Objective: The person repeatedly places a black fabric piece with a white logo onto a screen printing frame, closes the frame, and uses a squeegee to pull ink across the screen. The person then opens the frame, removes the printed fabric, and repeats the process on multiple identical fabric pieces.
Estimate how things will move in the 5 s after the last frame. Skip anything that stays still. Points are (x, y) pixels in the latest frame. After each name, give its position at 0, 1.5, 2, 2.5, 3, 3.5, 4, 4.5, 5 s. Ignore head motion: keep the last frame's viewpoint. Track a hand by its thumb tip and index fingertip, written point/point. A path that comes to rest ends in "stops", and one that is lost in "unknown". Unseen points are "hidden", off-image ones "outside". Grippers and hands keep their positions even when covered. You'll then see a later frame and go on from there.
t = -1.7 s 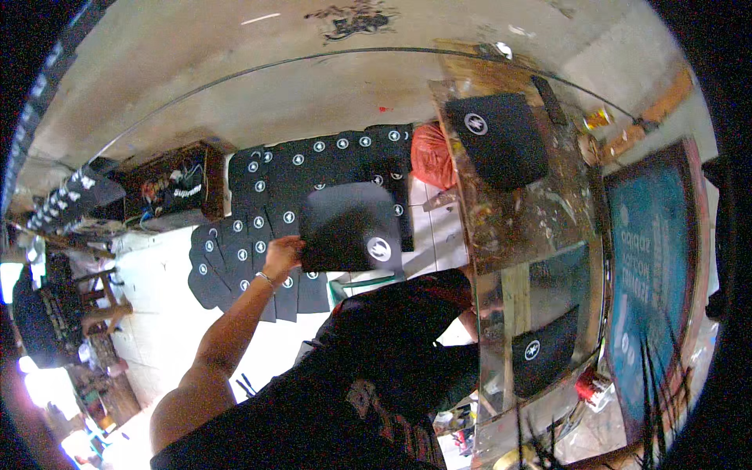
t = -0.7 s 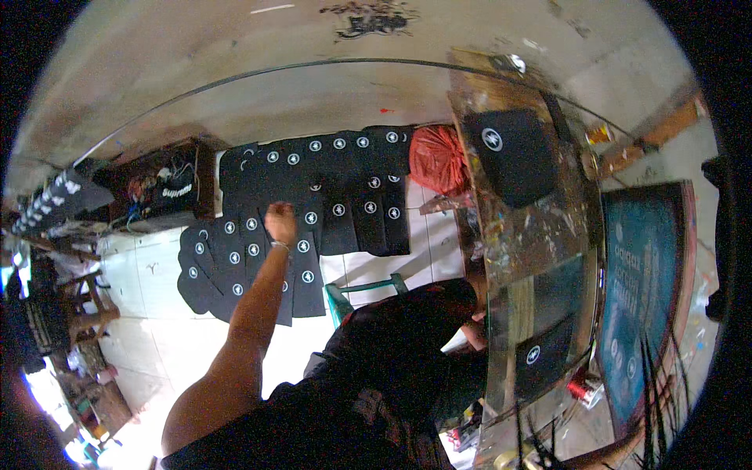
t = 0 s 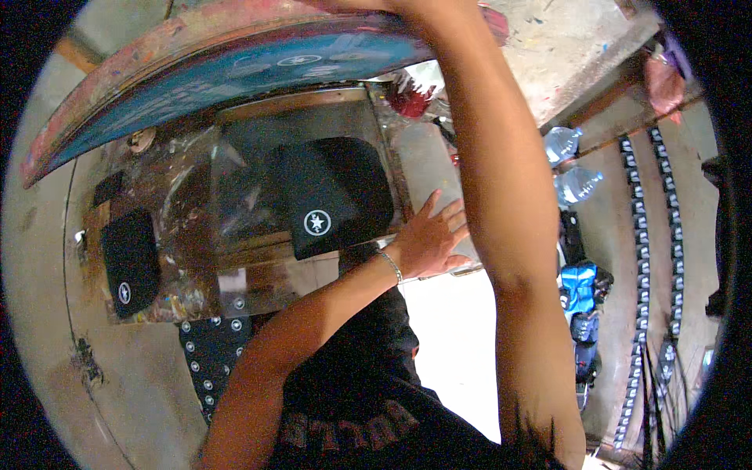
red-edged screen printing frame: (253, 76) hidden hidden hidden (261, 189) (269, 202) (267, 201) (266, 200) (271, 203)
small squeegee: hidden hidden hidden hidden (315, 224) (329, 258) (327, 241) (316, 167) (325, 243)
clear plastic sheet with star logo: (425, 176) (335, 225) (335, 225) (363, 212) (433, 214) stops
left hand: (461, 255)/(463, 221) (301, 254)/(291, 217) (300, 256)/(290, 216) (327, 226)/(327, 206) (235, 280)/(211, 241) (273, 305)/(259, 282) (283, 304)/(271, 284) stops

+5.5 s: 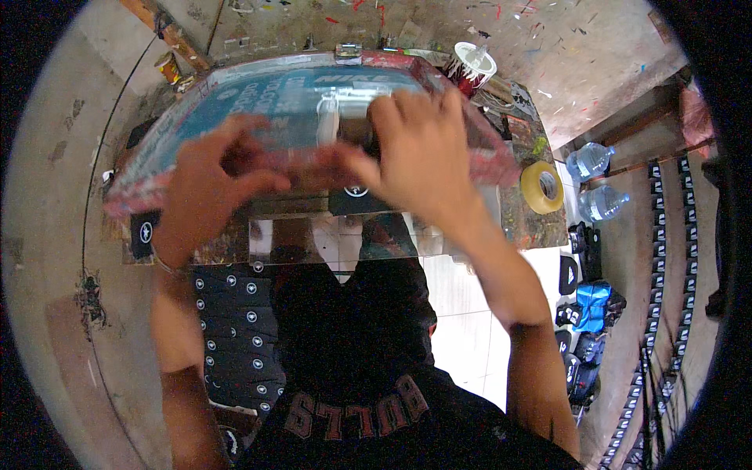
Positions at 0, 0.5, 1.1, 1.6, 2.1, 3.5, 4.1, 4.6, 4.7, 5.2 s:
red-edged screen printing frame: (308, 117) (310, 30) (259, 36) (262, 39) (308, 21) (338, 6) (302, 24) (335, 16) stops
black fabric piece with white logo: (362, 200) (372, 160) (275, 205) (263, 210) (258, 225) (215, 374) hidden hidden hidden hidden
black fabric piece with white logo: hidden hidden hidden hidden hidden (321, 157) (272, 201) (256, 208) (257, 203) (291, 193)
left hand: (280, 182)/(265, 134) (390, 220)/(393, 197) (303, 256)/(292, 223) (258, 273)/(256, 263) (283, 284)/(282, 280) (225, 378)/(227, 379) (297, 247)/(302, 221) (290, 233)/(286, 213) (297, 222)/(293, 203) (341, 209)/(336, 180)
right hand: (340, 161)/(381, 124) outside/(400, 0) outside outside outside outside outside outside outside outside

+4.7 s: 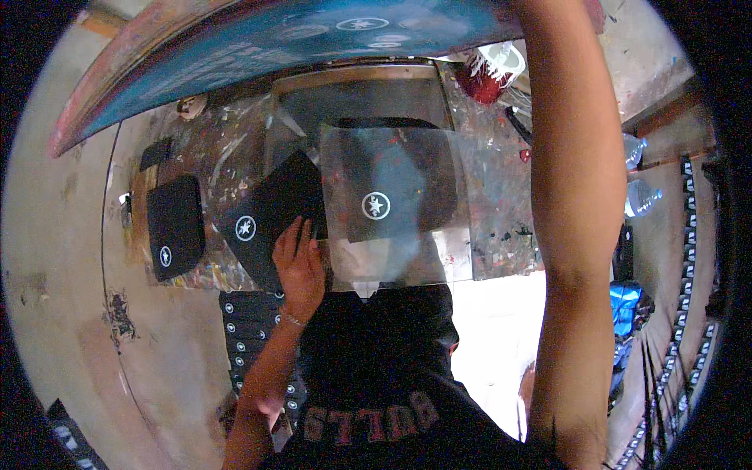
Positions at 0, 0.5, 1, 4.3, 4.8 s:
red-edged screen printing frame: (300, 35) (300, 38) (323, 29) hidden hidden
black fabric piece with white logo: (276, 217) (311, 204) (353, 184) (398, 181) (396, 180)
left hand: (314, 245)/(308, 225) (360, 229)/(353, 198) (363, 201)/(357, 166) (353, 238)/(347, 196) unknown

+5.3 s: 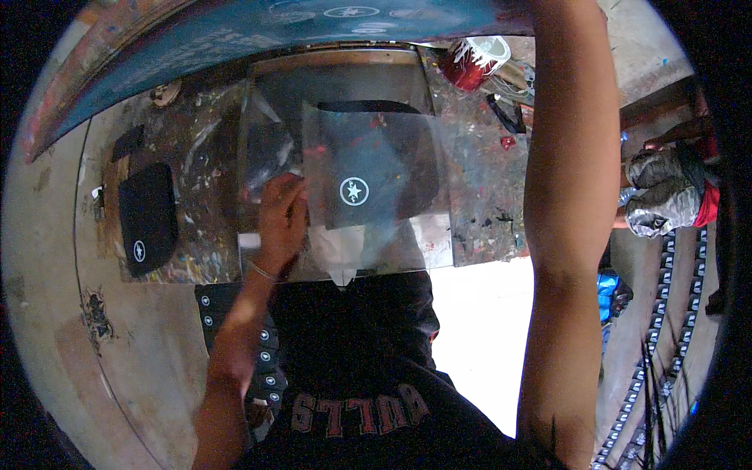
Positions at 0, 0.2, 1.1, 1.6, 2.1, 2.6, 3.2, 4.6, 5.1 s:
red-edged screen printing frame: (276, 29) (268, 28) (302, 162) stops
small squeegee: hidden hidden (357, 234) (355, 202) (361, 229) (358, 224) (346, 144) (362, 125) (363, 121)
clear plastic sheet with star logo: (376, 192) (420, 174) (482, 182) stops
left hand: (316, 199)/(316, 176) (443, 197)/(432, 171) (299, 277)/(286, 252) (315, 274)/(300, 251) stops
right hand: outside outside (364, 278)/(360, 240) (366, 210)/(362, 190) (382, 234)/(369, 218) (379, 230)/(367, 218) (367, 157)/(367, 138) (377, 138)/(373, 121) (377, 129)/(374, 110)

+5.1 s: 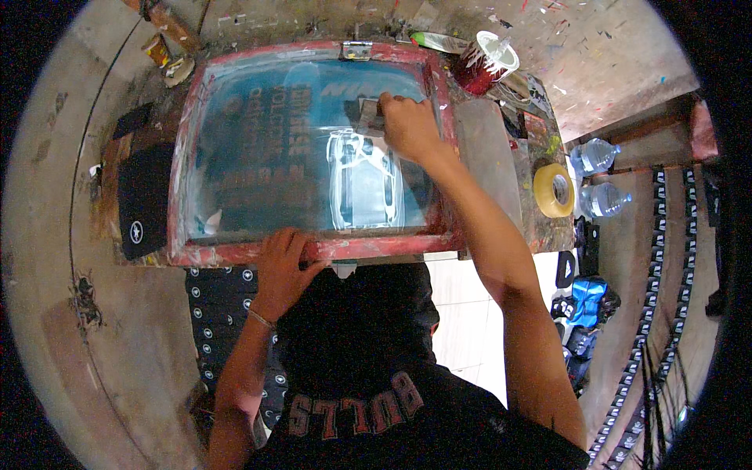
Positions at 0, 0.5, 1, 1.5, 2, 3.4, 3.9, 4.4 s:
red-edged screen printing frame: (313, 153) (314, 152) (320, 157) (312, 154) (312, 153) (318, 101) (338, 94) (276, 75)
small squeegee: (377, 115) (369, 118) (369, 201) (370, 188) (374, 154) (393, 64) hidden hidden
black fabric piece with white logo: hidden hidden hidden hidden hidden (401, 196) (379, 193) (352, 191)
left hand: (323, 263)/(307, 238) (321, 264)/(306, 240) (320, 262)/(306, 237) (322, 259)/(306, 238) (321, 263)/(308, 239) (310, 162)/(272, 119) (429, 292)/(427, 285) (399, 301)/(383, 261)
right hand: (391, 124)/(389, 105) (385, 125)/(374, 108) (384, 208)/(376, 189) (389, 198)/(379, 180) (400, 167)/(392, 141) (344, 88)/(421, 69) (358, 39)/(432, 41) outside/(424, 27)

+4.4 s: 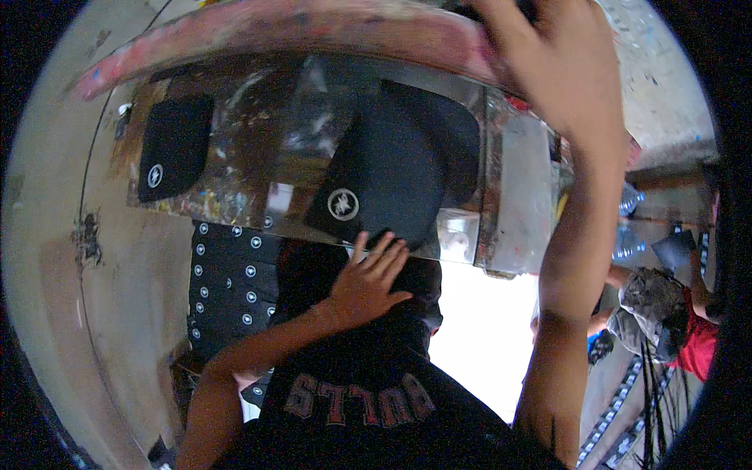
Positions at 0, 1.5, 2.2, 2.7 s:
red-edged screen printing frame: (347, 35) outside outside outside
black fabric piece with white logo: (382, 176) (234, 281) (235, 231) (213, 227)
left hand: (406, 295)/(399, 252) (262, 317)/(258, 316) (276, 237)/(268, 237) (246, 258)/(246, 255)
right hand: outside/(497, 27) outside unknown

